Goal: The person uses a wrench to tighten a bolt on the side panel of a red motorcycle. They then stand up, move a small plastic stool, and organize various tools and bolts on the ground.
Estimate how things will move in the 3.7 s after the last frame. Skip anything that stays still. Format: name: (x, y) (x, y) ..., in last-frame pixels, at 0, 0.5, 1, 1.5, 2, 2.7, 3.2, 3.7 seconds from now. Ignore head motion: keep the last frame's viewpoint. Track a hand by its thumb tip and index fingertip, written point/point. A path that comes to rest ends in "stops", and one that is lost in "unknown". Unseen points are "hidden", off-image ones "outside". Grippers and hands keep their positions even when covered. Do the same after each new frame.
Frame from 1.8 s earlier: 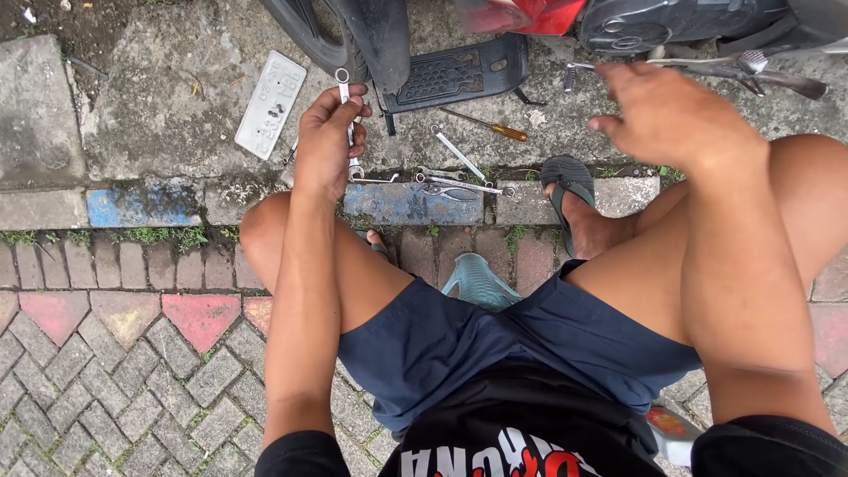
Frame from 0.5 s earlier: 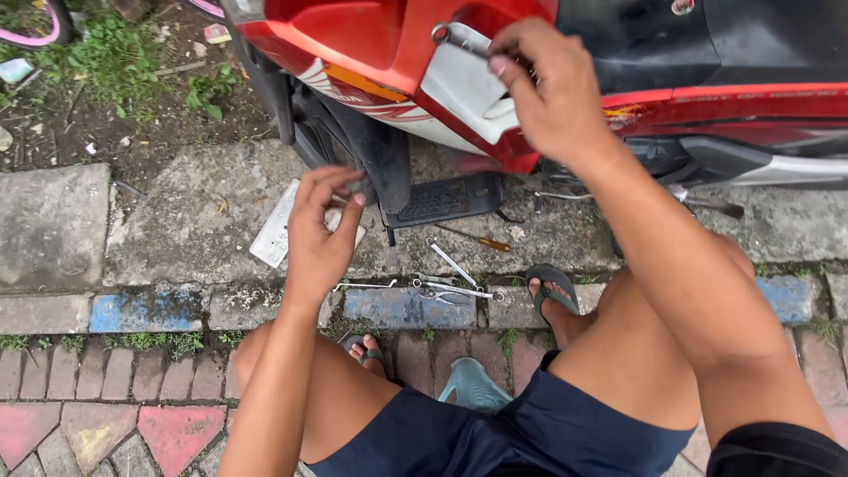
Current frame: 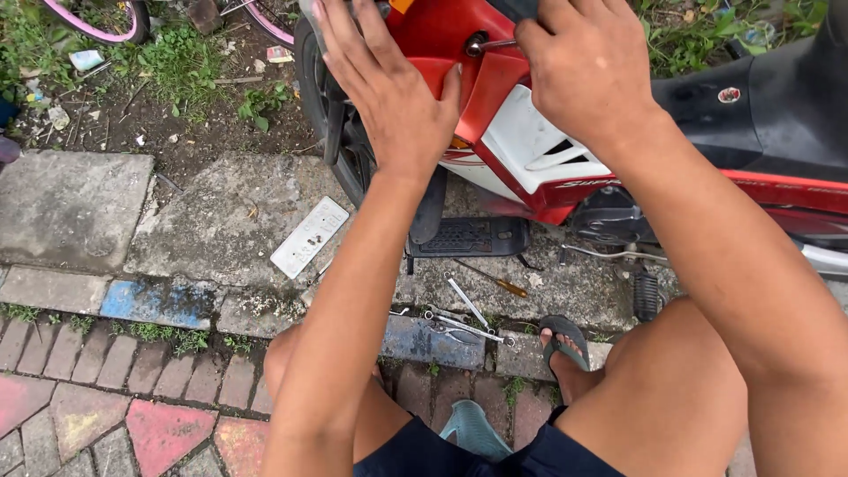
silver ring wrench: (510, 44) (513, 51) (515, 58) (491, 31) (499, 34) (510, 38) hidden hidden
left hand: (456, 54)/outside (441, 55)/outside (444, 57)/outside (440, 62)/(379, 6) (441, 60)/(393, 14) (444, 60)/(387, 5) (445, 59)/(389, 3) (440, 60)/(394, 14)

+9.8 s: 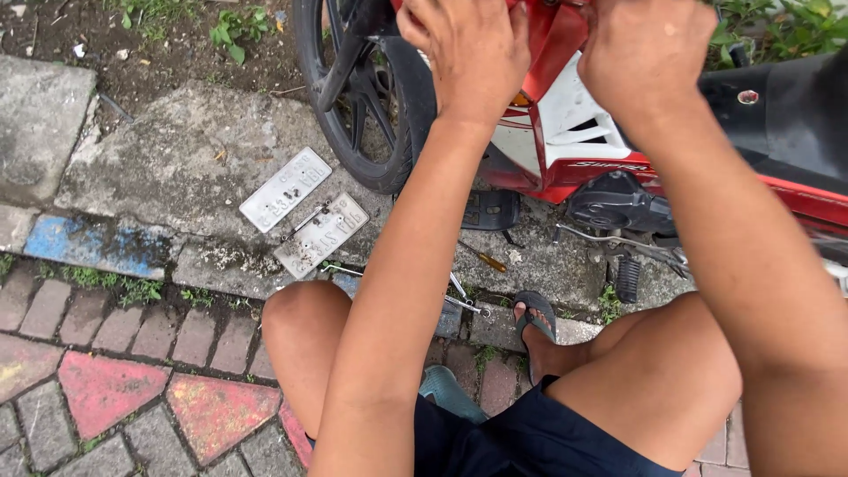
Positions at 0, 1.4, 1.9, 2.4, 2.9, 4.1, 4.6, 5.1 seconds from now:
silver ring wrench: hidden hidden (577, 7) (664, 57) (653, 105) (668, 89) (670, 92) (655, 88)
left hand: (506, 2)/outside (507, 10)/outside outside outside (528, 8)/outside (540, 51)/(456, 33) (580, 17)/outside (576, 20)/outside

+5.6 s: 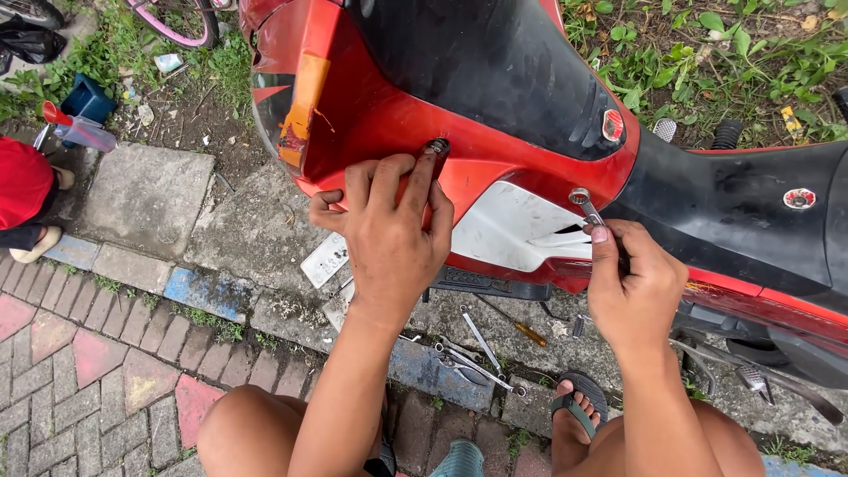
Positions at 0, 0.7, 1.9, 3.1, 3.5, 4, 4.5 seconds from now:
silver ring wrench: (594, 217) (588, 217) (589, 221) (581, 223) (580, 223) (577, 222) (596, 214)
left hand: (424, 183)/(430, 158) (424, 182)/(430, 158) (422, 185)/(430, 162) (425, 185)/(434, 153) (427, 187)/(427, 161) (424, 190)/(424, 171) (421, 200)/(416, 180)
right hand: (610, 225)/(590, 230) (601, 225)/(586, 230) (602, 228)/(585, 232) (596, 230)/(581, 234) (591, 230)/(581, 234) (588, 229)/(580, 234) (611, 227)/(601, 231)

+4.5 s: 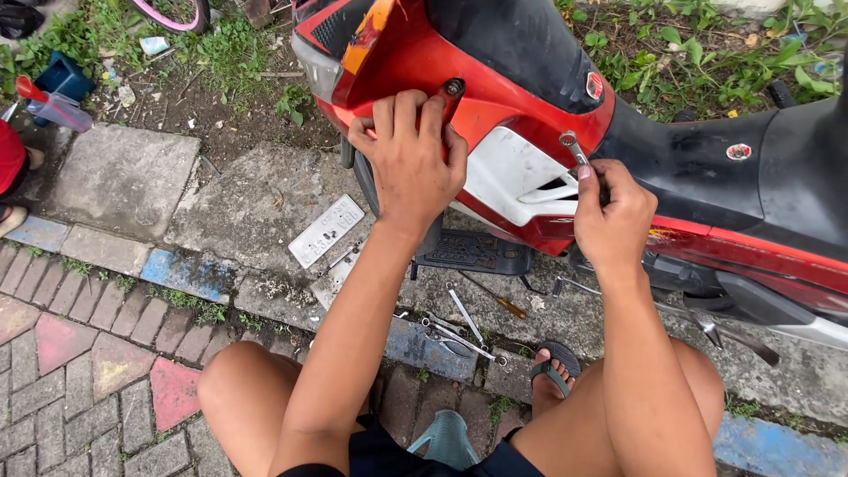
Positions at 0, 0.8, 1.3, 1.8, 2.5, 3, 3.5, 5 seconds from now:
silver ring wrench: (580, 158) (718, 209) (730, 207) (738, 208) (678, 219) (648, 239) (526, 285) (443, 348)
left hand: (441, 130)/(439, 109) (414, 162)/(372, 133) (417, 152)/(359, 146) (406, 156)/(364, 133) (432, 230)/(426, 214) (431, 268)/(430, 259) (379, 296)/(374, 281) (276, 337)/(266, 313)
right hand: (592, 167)/(584, 173) (716, 222)/(694, 227) (727, 226)/(704, 233) (735, 226)/(712, 233) (666, 230)/(665, 237) (624, 243)/(635, 263) (526, 302)/(528, 297) (438, 356)/(438, 350)

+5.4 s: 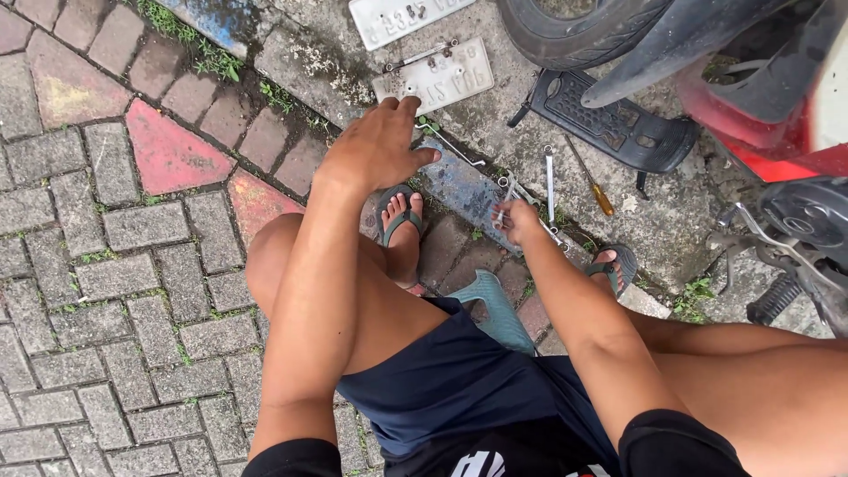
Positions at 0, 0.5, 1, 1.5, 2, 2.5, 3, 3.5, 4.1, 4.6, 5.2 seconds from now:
silver ring wrench: (505, 205) (469, 140) stops
left hand: (435, 160)/(411, 110) (426, 159)/(400, 110) (432, 155)/(409, 103) (491, 97)/(473, 55) (369, 81)/(372, 63) outside outside unknown
right hand: (502, 204)/(501, 202) (518, 206)/(513, 202) (554, 251)/(553, 246) (516, 174)/(513, 177) (521, 104)/(523, 110) outside outside outside outside outside outside

